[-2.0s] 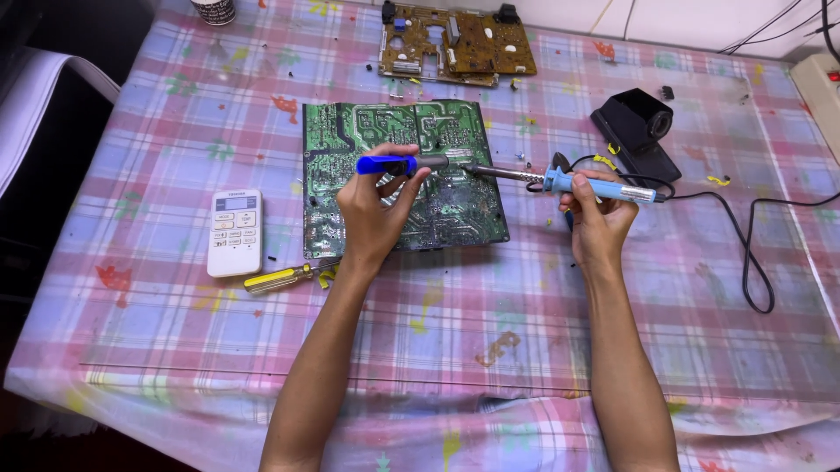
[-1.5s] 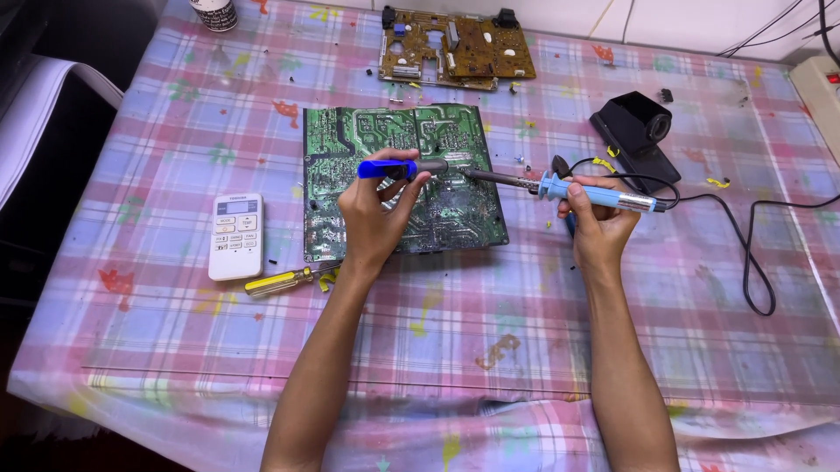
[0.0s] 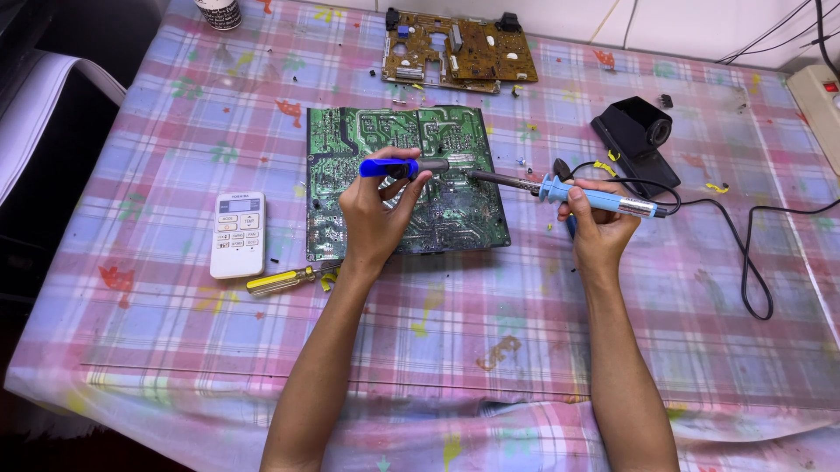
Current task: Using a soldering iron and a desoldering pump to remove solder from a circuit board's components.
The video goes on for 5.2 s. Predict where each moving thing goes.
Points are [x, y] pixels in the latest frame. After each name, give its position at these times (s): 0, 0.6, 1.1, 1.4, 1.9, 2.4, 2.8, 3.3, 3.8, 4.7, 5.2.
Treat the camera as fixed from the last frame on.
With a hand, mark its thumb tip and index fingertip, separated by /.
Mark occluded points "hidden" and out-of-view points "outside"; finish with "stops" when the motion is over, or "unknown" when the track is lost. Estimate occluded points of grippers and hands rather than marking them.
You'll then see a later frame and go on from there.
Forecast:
light blue soldering iron: [562, 191] [561, 195] [557, 199] [559, 197] [560, 197] [563, 191] [576, 192] [588, 188] [571, 190] [571, 185] [552, 112]
blue and silver desoldering pump: [407, 168] [410, 169] [418, 173] [420, 174] [420, 172] [424, 171] [427, 174] [433, 131] [383, 182] [381, 179] [377, 184]
left hand: [426, 172]/[406, 153] [428, 174]/[411, 155] [437, 177]/[417, 159] [438, 178]/[419, 160] [438, 176]/[419, 157] [441, 178]/[424, 157] [443, 181]/[429, 161] [454, 143]/[441, 128] [405, 177]/[378, 171] [405, 175]/[380, 168] [401, 183]/[377, 173]
right hand: [571, 184]/[578, 182] [567, 185]/[575, 186] [560, 193]/[567, 193] [566, 188]/[573, 189] [567, 188]/[574, 190] [572, 182]/[576, 185] [587, 182]/[591, 185] [599, 181]/[603, 185] [581, 181]/[585, 184] [581, 171]/[585, 177] [535, 122]/[541, 106]

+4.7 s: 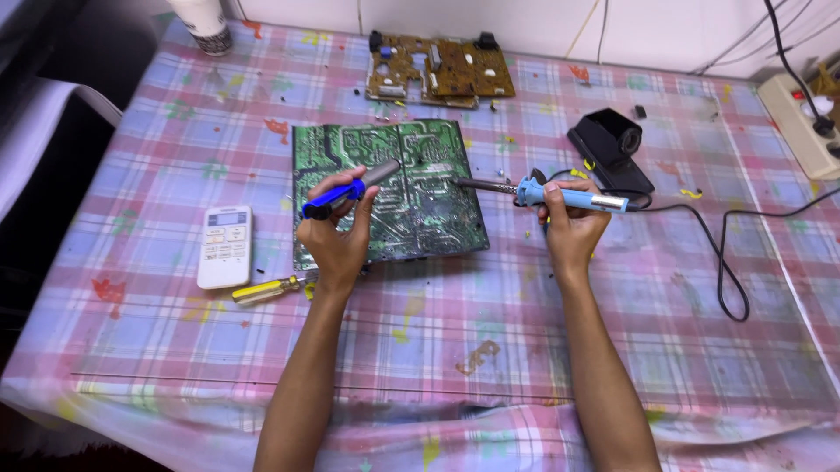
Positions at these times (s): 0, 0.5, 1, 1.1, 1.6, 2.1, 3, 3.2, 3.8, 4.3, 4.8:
light blue soldering iron: [539, 193] [513, 125] [508, 110] [505, 108] [498, 107] [495, 105] [502, 118] stops
blue and silver desoldering pump: [352, 190] [349, 195] [354, 192] [353, 193] [354, 192] [357, 193] [319, 180] [306, 158] [315, 179] [312, 150] [334, 145]
left hand: [375, 186]/[350, 180] [372, 193]/[348, 185] [378, 198]/[355, 179] [378, 197]/[353, 178] [377, 198]/[354, 178] [381, 197]/[356, 180] [341, 176]/[333, 171] [281, 150]/[327, 161] [297, 141]/[291, 150] [305, 150]/[333, 150] [340, 145]/[322, 151]
right hand: [548, 179]/[553, 185] [498, 135]/[504, 119] [490, 123]/[504, 116] [486, 120]/[500, 116] [479, 122]/[489, 112] [477, 119]/[486, 112] [487, 134]/[490, 121] [487, 131]/[495, 119] [484, 124]/[491, 116] stops

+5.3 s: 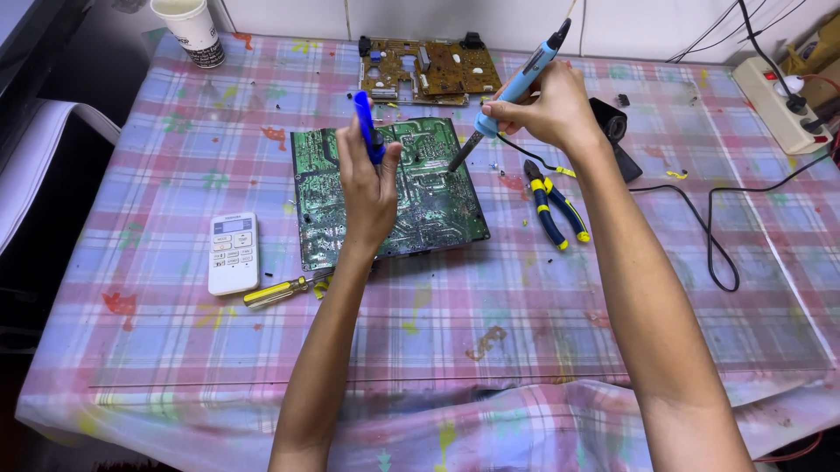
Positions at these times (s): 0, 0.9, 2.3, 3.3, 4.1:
light blue soldering iron: [505, 102] [528, 119] [571, 166] [538, 179] [508, 193]
blue and silver desoldering pump: [371, 138] [396, 158] [450, 93] [354, 191] [346, 194]
left hand: [392, 141]/[366, 107] [411, 162]/[383, 147] [465, 115]/[447, 84] [377, 185]/[352, 177] [370, 184]/[342, 175]
right hand: [482, 108]/[494, 107] [514, 120]/[517, 113] [583, 161]/[584, 162] [547, 167]/[549, 168] [512, 182]/[514, 184]

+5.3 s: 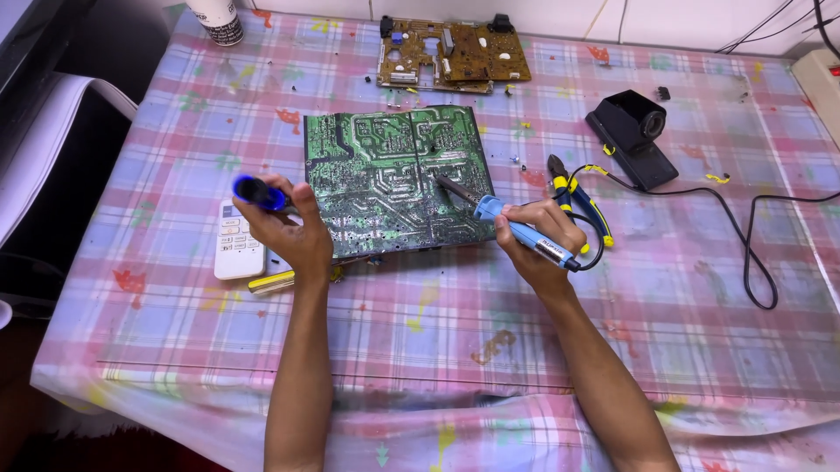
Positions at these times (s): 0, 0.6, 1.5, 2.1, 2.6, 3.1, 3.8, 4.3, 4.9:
light blue soldering iron: [504, 219] [505, 215] [505, 214] [508, 212] [524, 198] [543, 192] [637, 170] [720, 166] [702, 167]
blue and silver desoldering pump: [270, 201] [304, 210] [304, 211] [294, 214] [301, 208] [298, 196] [302, 193] [317, 193] [314, 193]
left hand: [310, 184]/[277, 180] [337, 211]/[312, 215] [337, 217]/[304, 193] [339, 218]/[294, 202] [299, 195]/[289, 192] [311, 181]/[278, 161] [297, 183]/[267, 159] [312, 177]/[297, 155] [304, 183]/[306, 152]
right hand: [499, 213]/[503, 219] [498, 207]/[506, 213] [497, 208]/[506, 211] [500, 206]/[508, 210] [529, 187]/[533, 191] [548, 183]/[552, 186] [633, 167]/[647, 172] [737, 160]/[736, 164] [671, 183]/[671, 189]

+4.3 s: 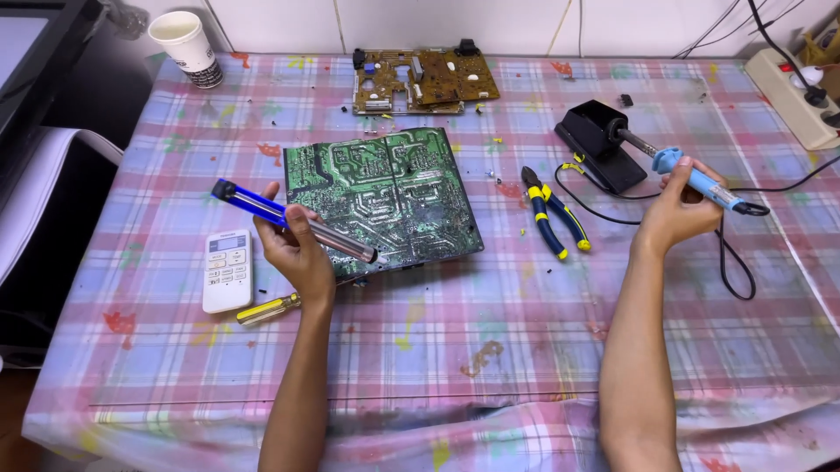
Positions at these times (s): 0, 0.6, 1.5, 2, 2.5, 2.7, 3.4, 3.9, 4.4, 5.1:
light blue soldering iron: [677, 167] [664, 168] [664, 168] [664, 168] [664, 168] [664, 168] [526, 158] [507, 190] stops
blue and silver desoldering pump: [295, 222] [292, 222] [340, 176] [319, 181] [213, 198] [225, 216] [279, 214] [348, 168] [323, 170] [345, 176]
left hand: [289, 207]/[274, 187] [280, 214]/[282, 183] [358, 218]/[368, 204] [333, 216]/[356, 205] [257, 209]/[234, 199] [266, 205]/[225, 198] [287, 205]/[283, 194] [362, 173]/[365, 161] [342, 171]/[328, 160] [364, 178]/[349, 166]
right hand: [691, 160]/[691, 164] [638, 186]/[639, 192] [324, 122]/[296, 141] [296, 150]/[276, 103] [623, 192]/[621, 201] [656, 194]/[677, 196] [547, 155]/[556, 154] [533, 182]/[532, 179] stops

